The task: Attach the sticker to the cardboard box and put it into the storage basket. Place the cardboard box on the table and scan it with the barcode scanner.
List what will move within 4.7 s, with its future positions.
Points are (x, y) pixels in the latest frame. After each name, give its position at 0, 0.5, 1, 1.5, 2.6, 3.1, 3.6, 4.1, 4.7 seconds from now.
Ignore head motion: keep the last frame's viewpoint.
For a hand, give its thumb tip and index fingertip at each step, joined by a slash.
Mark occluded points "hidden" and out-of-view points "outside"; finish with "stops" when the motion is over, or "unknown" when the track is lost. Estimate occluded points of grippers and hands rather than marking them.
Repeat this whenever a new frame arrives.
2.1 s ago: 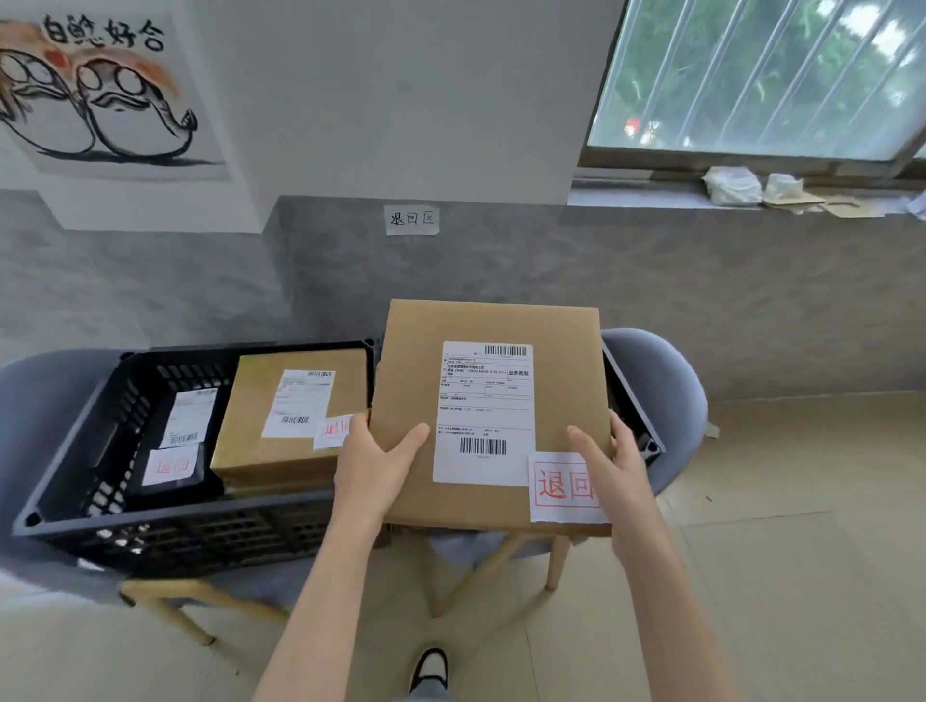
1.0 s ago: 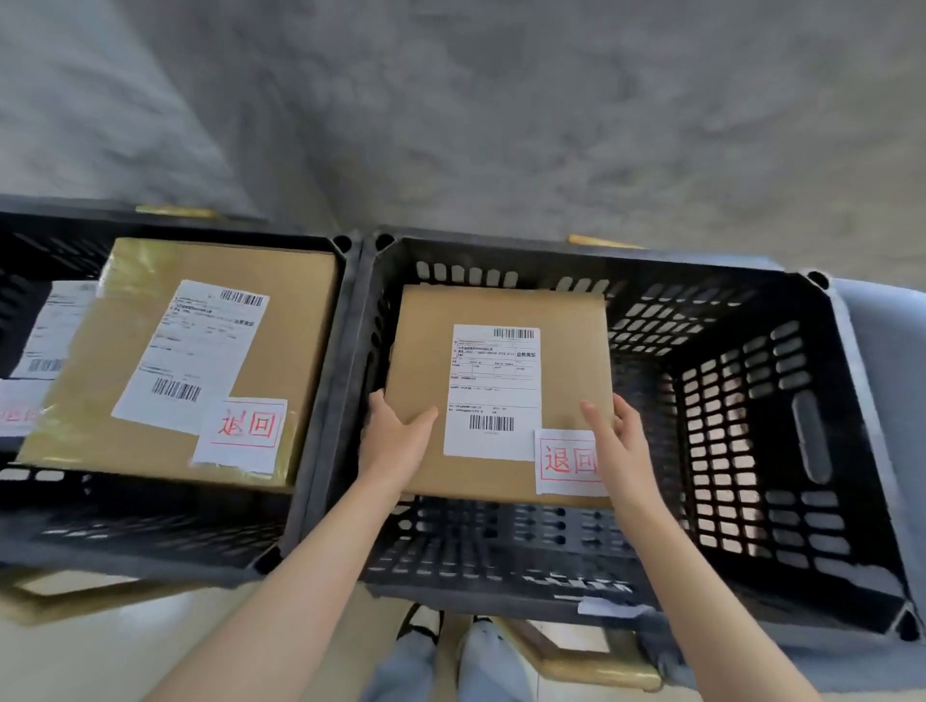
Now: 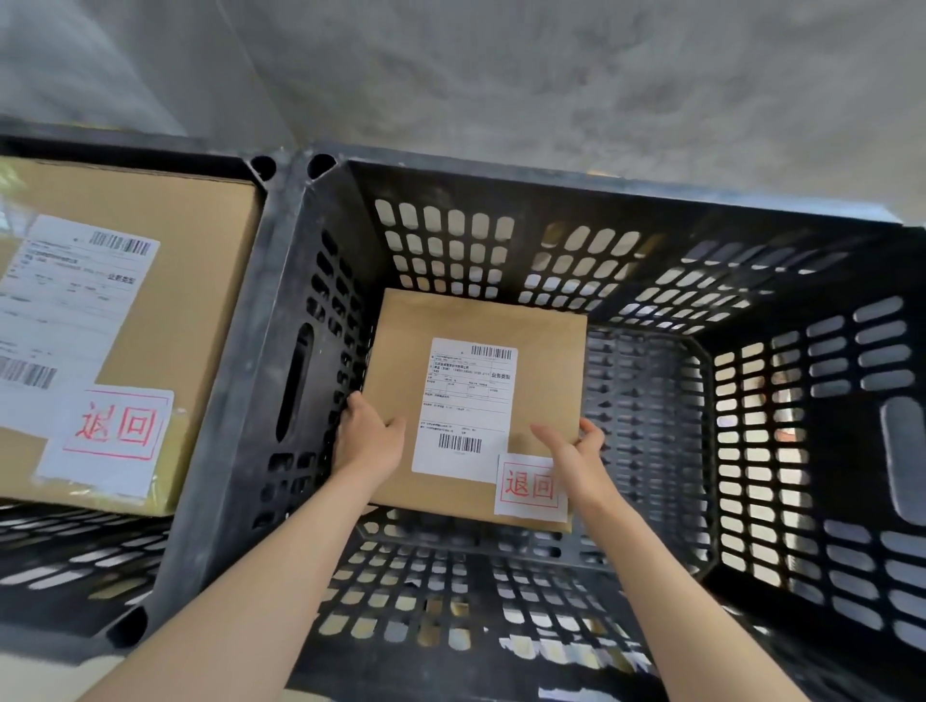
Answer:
left hand: (396, 412)/(364, 402) (423, 382)/(387, 329) unknown
right hand: (532, 425)/(576, 413) (553, 418)/(618, 364) unknown

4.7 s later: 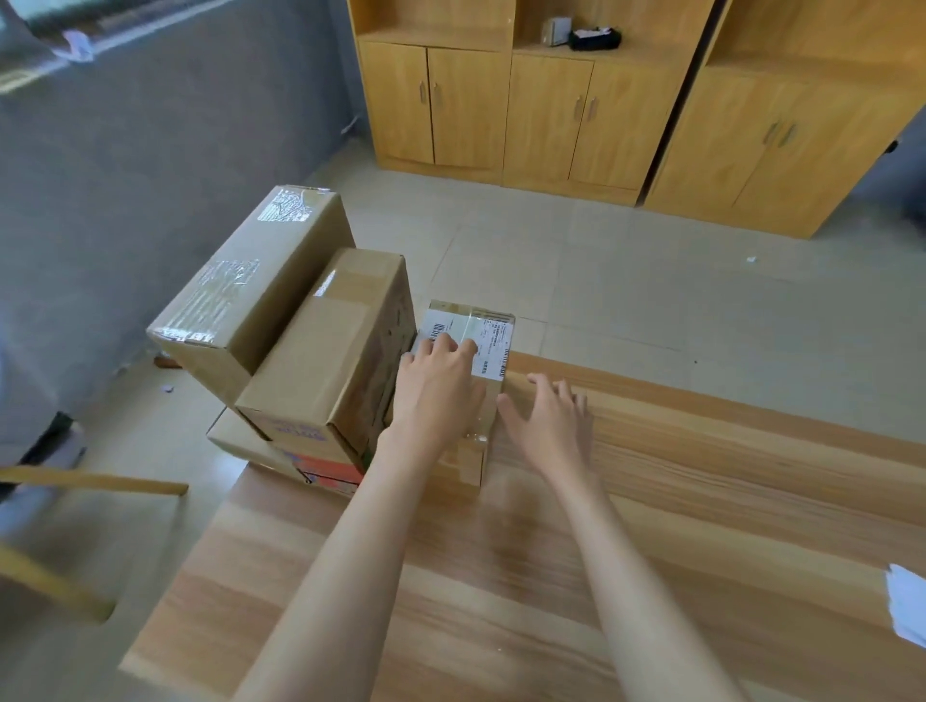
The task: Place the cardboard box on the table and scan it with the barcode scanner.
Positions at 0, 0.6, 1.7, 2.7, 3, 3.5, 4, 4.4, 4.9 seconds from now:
MAKEUP cardboard box: (463, 379) (459, 372) (514, 380) (761, 582) (764, 614) (743, 602) (756, 583) (714, 583) (714, 579)
left hand: (477, 369)/(468, 346) (465, 385)/(453, 354) (526, 409)/(457, 356) (823, 672)/(699, 578) (789, 616)/(690, 527) (778, 537)/(737, 470) (745, 527)/(685, 482) (670, 562)/(614, 530) (666, 557)/(608, 524)
right hand: (503, 391)/(528, 373) (489, 396)/(518, 380) (529, 413)/(557, 413) (831, 661)/(834, 611) (857, 659)/(875, 629) (817, 673)/(858, 685) (854, 595)/outside (781, 561)/(806, 543) (823, 560)/(831, 542)

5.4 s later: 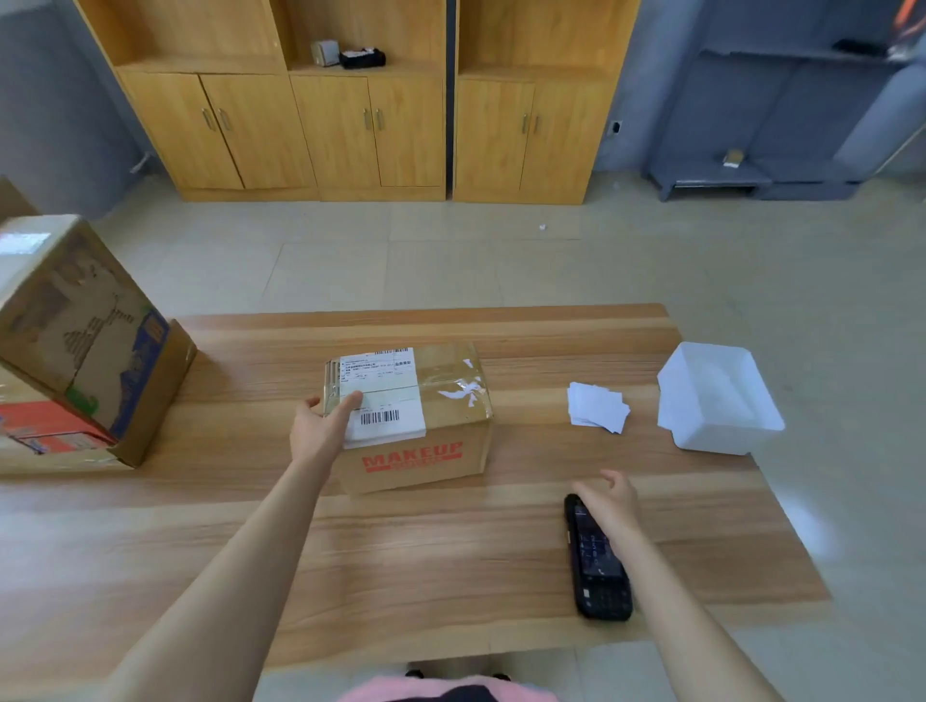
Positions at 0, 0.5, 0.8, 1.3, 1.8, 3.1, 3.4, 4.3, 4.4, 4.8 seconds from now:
black barcode scanner: (596, 557) (596, 553) (595, 556) (556, 499) (437, 433) (398, 499) (452, 467) (548, 528) (548, 529) (550, 536)
left hand: (358, 393)/(318, 399) (361, 404)/(327, 408) (368, 412)/(333, 413) (375, 417)/(339, 414) (375, 418)/(334, 411) (371, 445)/(337, 408) (385, 448)/(339, 414) (392, 447)/(343, 415) stops
right hand: (571, 487)/(597, 474) (557, 569)/(620, 532) (557, 579)/(628, 539) (526, 493)/(537, 488) (413, 458)/(424, 422) (380, 538)/(387, 470) (430, 508)/(449, 441) (524, 560)/(563, 506) (524, 563)/(566, 510) (530, 576)/(574, 537)

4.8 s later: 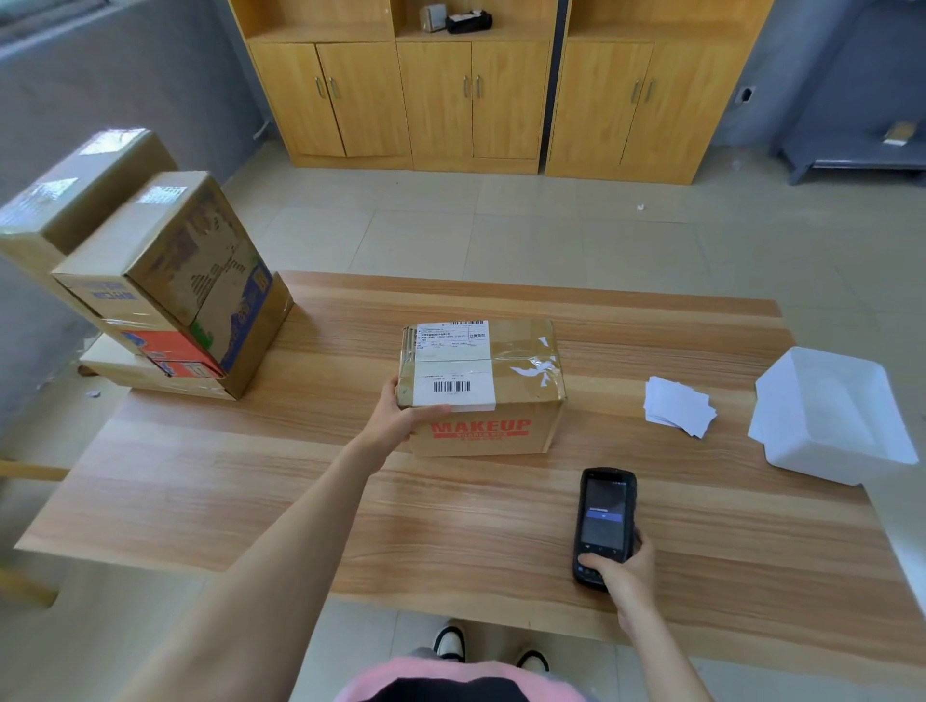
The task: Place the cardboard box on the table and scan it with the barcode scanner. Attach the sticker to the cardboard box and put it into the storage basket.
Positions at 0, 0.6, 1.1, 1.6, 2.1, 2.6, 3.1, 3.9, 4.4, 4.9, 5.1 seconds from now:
sticker backing sheet: (679, 405) (679, 405) (679, 405) (679, 405) (679, 405) (679, 405) (675, 407) (697, 374) (706, 349) stops
left hand: (457, 414)/(414, 378) (446, 410)/(406, 376) (442, 346)/(420, 304) (584, 347)/(578, 302) (702, 381)/(687, 347) (670, 399)/(651, 374) (658, 413)/(643, 392) (679, 382)/(660, 356) (686, 345)/(682, 334) (685, 363)/(684, 303) (696, 377)/(700, 315)
right hand: (579, 563)/(632, 535) (584, 555)/(630, 540) (582, 429)/(619, 411) (679, 446)/(708, 432) (737, 442)/(753, 429) (700, 417)/(706, 391) (685, 453)/(696, 426) (731, 373)/(720, 380) (708, 369)/(700, 366) (707, 357)/(715, 378) (710, 358)/(730, 380)

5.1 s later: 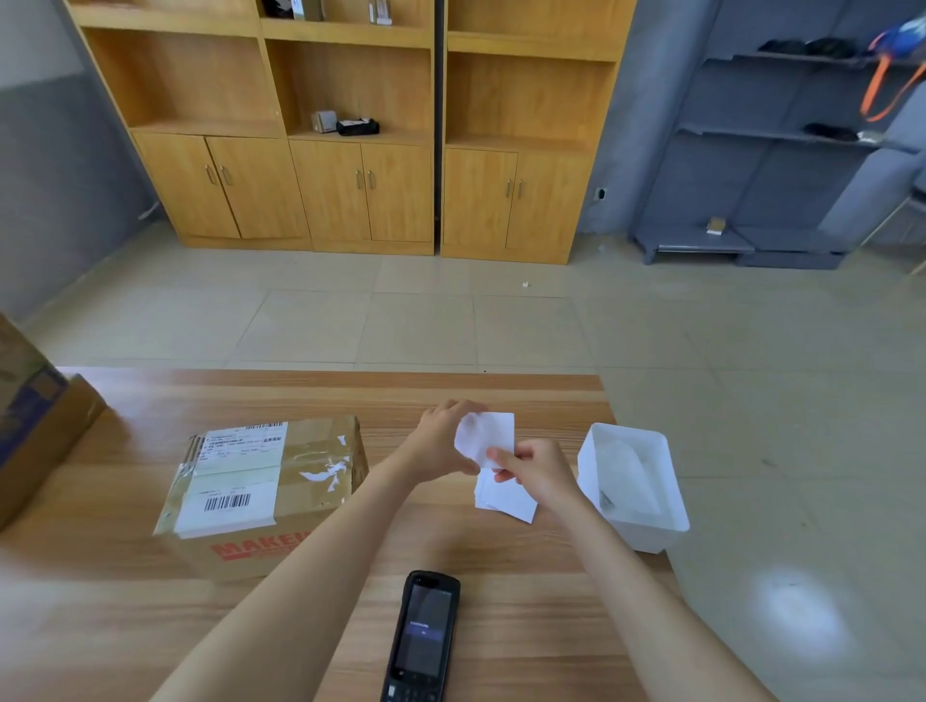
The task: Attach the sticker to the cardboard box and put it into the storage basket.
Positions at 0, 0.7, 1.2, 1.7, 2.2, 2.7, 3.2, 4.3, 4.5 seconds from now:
left hand: (479, 469)/(484, 406) (495, 463)/(498, 404) (488, 449)/(488, 410) (478, 446)/(481, 431) (501, 444)/(495, 436) (482, 428)/(486, 386) (499, 423)/(496, 413) (504, 422)/(490, 426) (502, 421)/(492, 426)
right hand: (488, 449)/(501, 471) (501, 449)/(509, 469) (497, 437)/(501, 462) (515, 413)/(493, 436) (531, 419)/(516, 424) (499, 449)/(501, 431) (495, 442)/(505, 419) (502, 439)/(500, 419) (504, 437)/(503, 421)

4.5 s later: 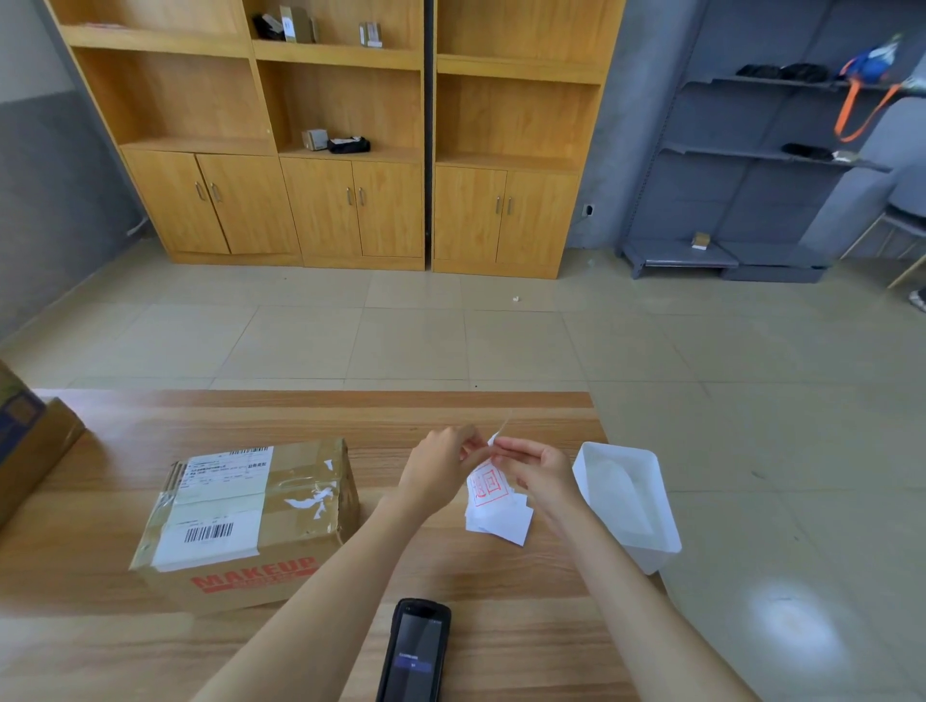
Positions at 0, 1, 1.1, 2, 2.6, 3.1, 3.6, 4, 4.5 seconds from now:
sticker backing sheet: (488, 475) (495, 475) (493, 478) (501, 478) (505, 468) (516, 469) (528, 477) (553, 489) (544, 506)
white return sticker: (498, 433) (488, 428) (486, 430) (481, 441) (465, 433) (459, 437) (455, 438) (434, 432) (443, 445)
left hand: (493, 444)/(482, 449) (483, 444)/(482, 453) (482, 446)/(479, 456) (460, 437)/(457, 445) (438, 433)/(438, 440) (425, 433)/(424, 440) (416, 430)/(417, 436) (413, 432)/(414, 439) (428, 442)/(432, 452)
right hand: (494, 460)/(493, 443) (495, 448)/(490, 449) (492, 450)/(488, 452) (511, 453)/(510, 455) (522, 453)/(522, 454) (538, 457)/(535, 457) (556, 465)/(551, 466) (564, 472)/(563, 473) (554, 488)/(551, 489)

